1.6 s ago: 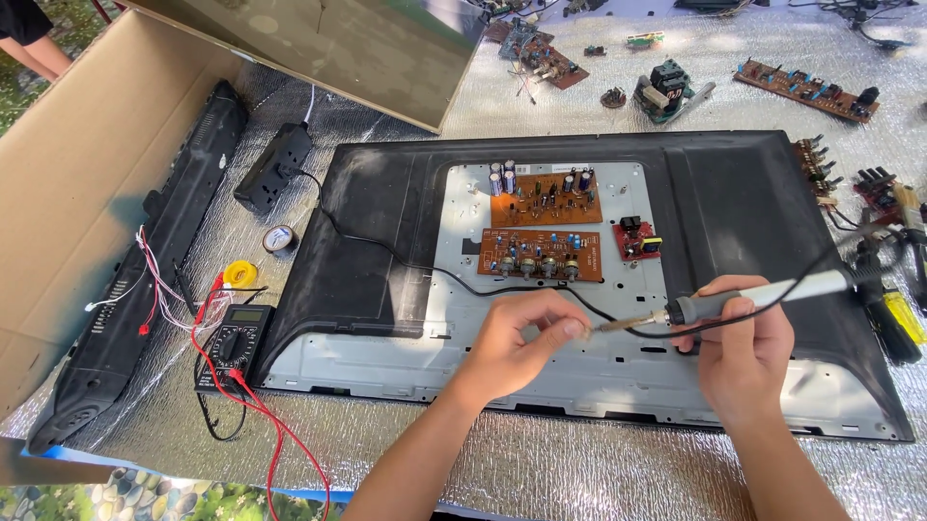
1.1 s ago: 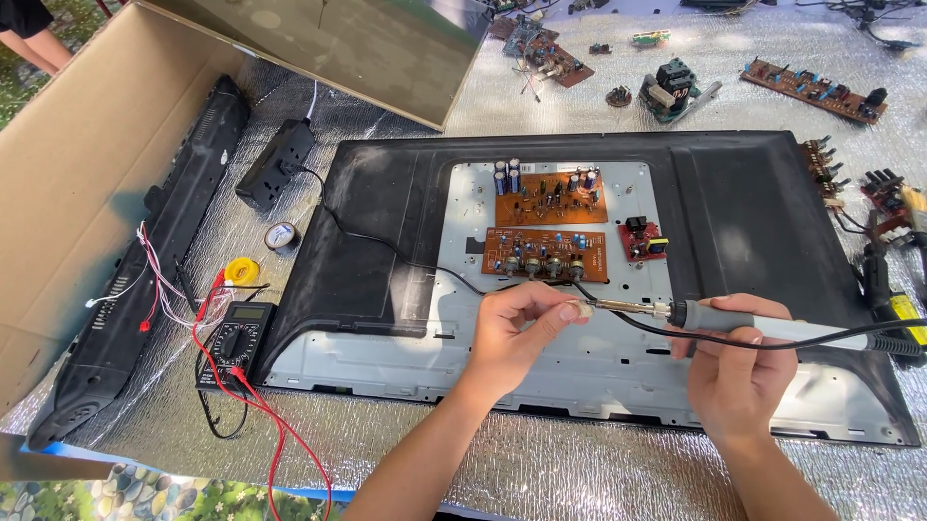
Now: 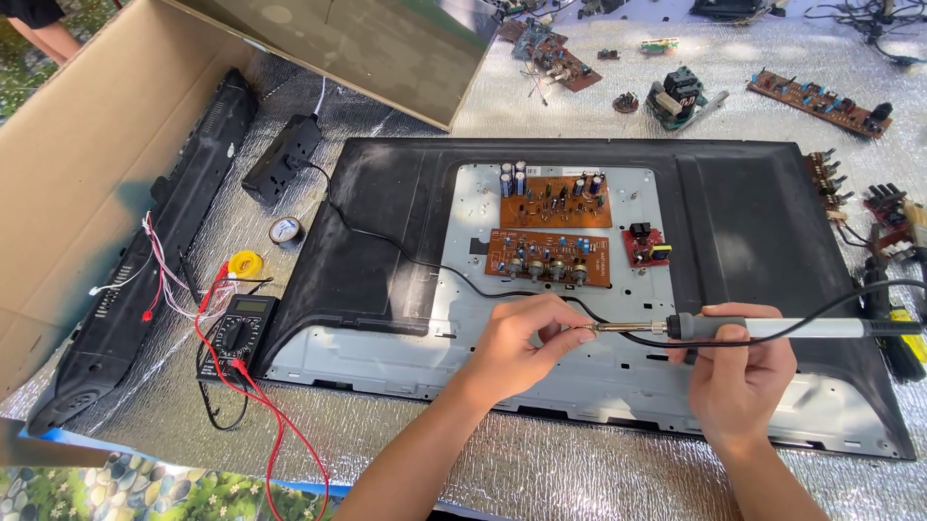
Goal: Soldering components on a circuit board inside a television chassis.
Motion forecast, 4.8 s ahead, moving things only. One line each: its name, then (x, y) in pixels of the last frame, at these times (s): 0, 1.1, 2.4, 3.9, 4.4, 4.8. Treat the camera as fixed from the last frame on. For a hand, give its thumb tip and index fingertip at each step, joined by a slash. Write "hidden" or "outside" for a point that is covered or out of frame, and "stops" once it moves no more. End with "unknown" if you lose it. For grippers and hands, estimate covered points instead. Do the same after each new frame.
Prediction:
white and grey soldering iron with black cord: (753, 329) (727, 326) (713, 327) (724, 322) (810, 322) (772, 351)
left hand: (587, 333)/(587, 327) (559, 314)/(560, 327) (575, 325)/(569, 308) (246, 206)/(185, 223) (475, 172)/(441, 129) (588, 341)/(607, 277)
right hand: (732, 319)/(710, 316) (684, 338)/(679, 328) (687, 335)/(681, 316) (690, 323)/(713, 291) (769, 314)/(777, 285) (740, 312)/(748, 301)

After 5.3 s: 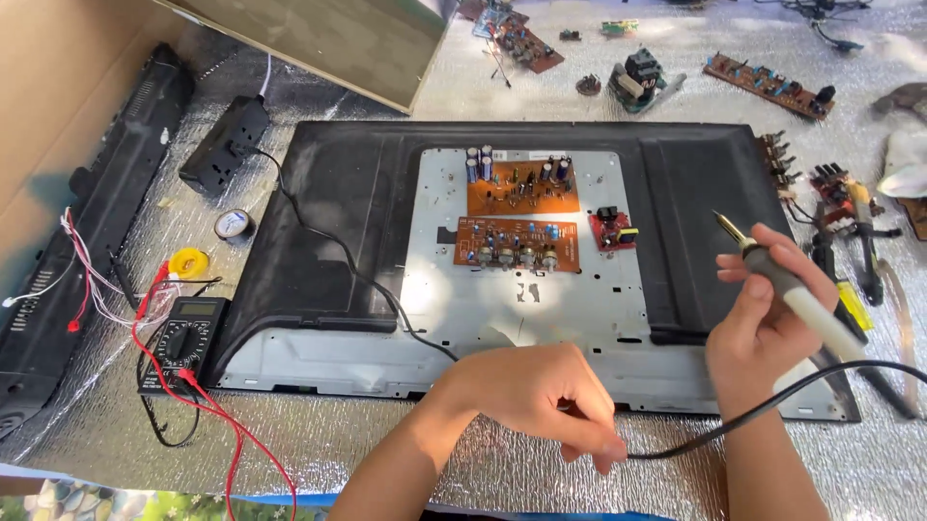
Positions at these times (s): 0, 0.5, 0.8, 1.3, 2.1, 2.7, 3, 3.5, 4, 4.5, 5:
white and grey soldering iron with black cord: (797, 294) (752, 316) (720, 304) (672, 283) (713, 294) (681, 279) (631, 214) (653, 249) (656, 241) (656, 237) (659, 230)
left hand: (617, 459)/(601, 476) (601, 486)/(592, 488) (585, 423)/(561, 424) (537, 306)/(560, 330) (497, 276)/(527, 294) (483, 242)/(479, 238) (423, 211)/(431, 203) (431, 216)/(439, 200) (438, 215)/(445, 210) (448, 211)/(454, 226) (449, 211)/(456, 220)
right hand: (766, 277)/(781, 256) (710, 304)/(720, 281) (684, 297)/(680, 288) (656, 278)/(657, 265) (669, 290)/(663, 283) (640, 281)/(634, 293) (610, 243)/(632, 235) (624, 261)/(632, 260) (627, 256)/(633, 254) (631, 254)/(633, 243) (630, 247)/(629, 236)

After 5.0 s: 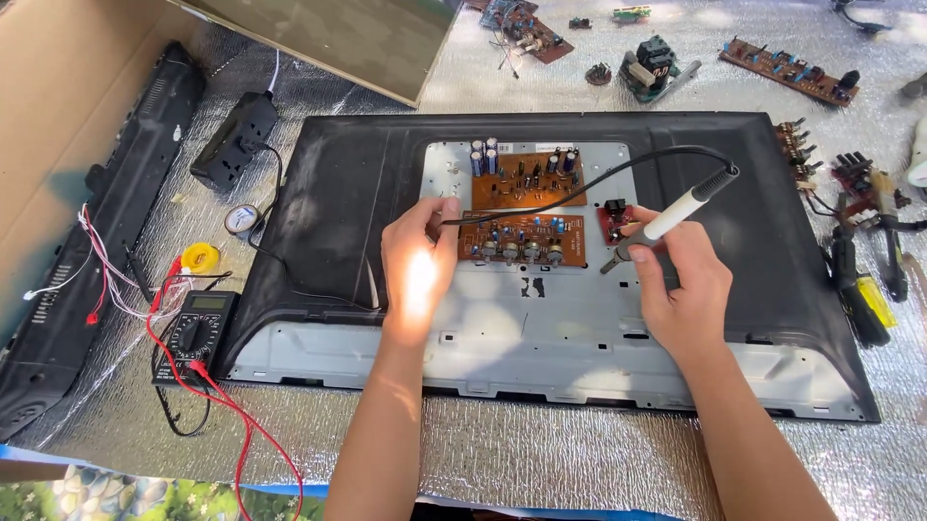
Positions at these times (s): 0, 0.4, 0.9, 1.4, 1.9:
white and grey soldering iron with black cord: (665, 221) (663, 231) (668, 209) (711, 248) (677, 248)
left hand: (450, 203)/(457, 212) (453, 207)/(459, 211) (455, 205)/(461, 214) (471, 208)/(464, 212) (479, 214)/(469, 218)
right hand: (634, 239)/(633, 227) (628, 249)/(638, 232) (634, 243)/(636, 227) (669, 240)/(681, 225) (635, 248)/(651, 231)

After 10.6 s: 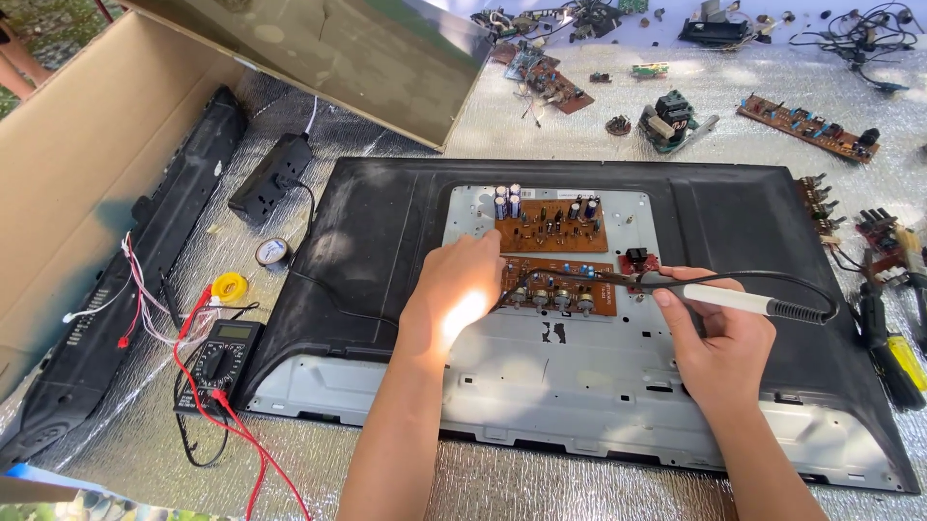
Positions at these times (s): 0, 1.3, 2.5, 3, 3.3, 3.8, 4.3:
white and grey soldering iron with black cord: (702, 294) (709, 294) (699, 271) (708, 297) (696, 299) (716, 304) (716, 300)
left hand: (483, 268)/(484, 272) (482, 284)/(494, 258) (489, 254)/(501, 206) (453, 166)/(471, 158) unknown
right hand: (663, 295)/(671, 295) (667, 290)/(678, 296) (670, 274)/(669, 269) (672, 296)/(685, 277) (664, 299)/(681, 281) (678, 304)/(692, 284) (678, 294)/(689, 284)

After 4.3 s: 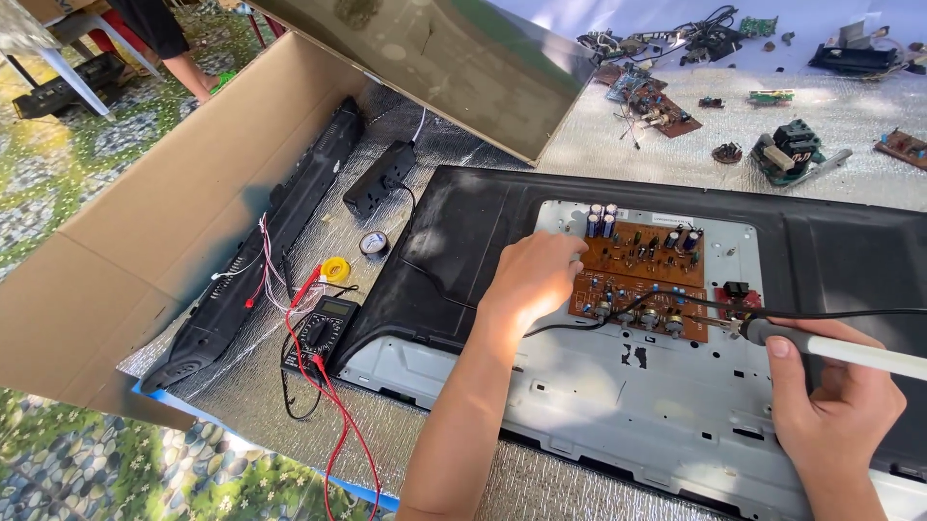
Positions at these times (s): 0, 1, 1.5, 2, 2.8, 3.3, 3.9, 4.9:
white and grey soldering iron with black cord: (826, 347) (807, 339) (804, 339) (806, 342) (797, 341) (791, 338) (795, 341) (805, 339)
left hand: (570, 263)/(579, 253) (578, 274)/(586, 259) (579, 275)/(588, 256) (576, 230)/(618, 189) (622, 265)/(620, 173) (648, 337)/(656, 261) (646, 241)/(686, 215) (580, 272)/(594, 259)
right hand: (779, 335)/(794, 327) (762, 331)/(772, 321) (760, 332)/(768, 320) (757, 339)/(760, 325) (751, 337)/(767, 318) (744, 348)/(760, 311) (753, 344)/(768, 319) (762, 334)/(774, 318)

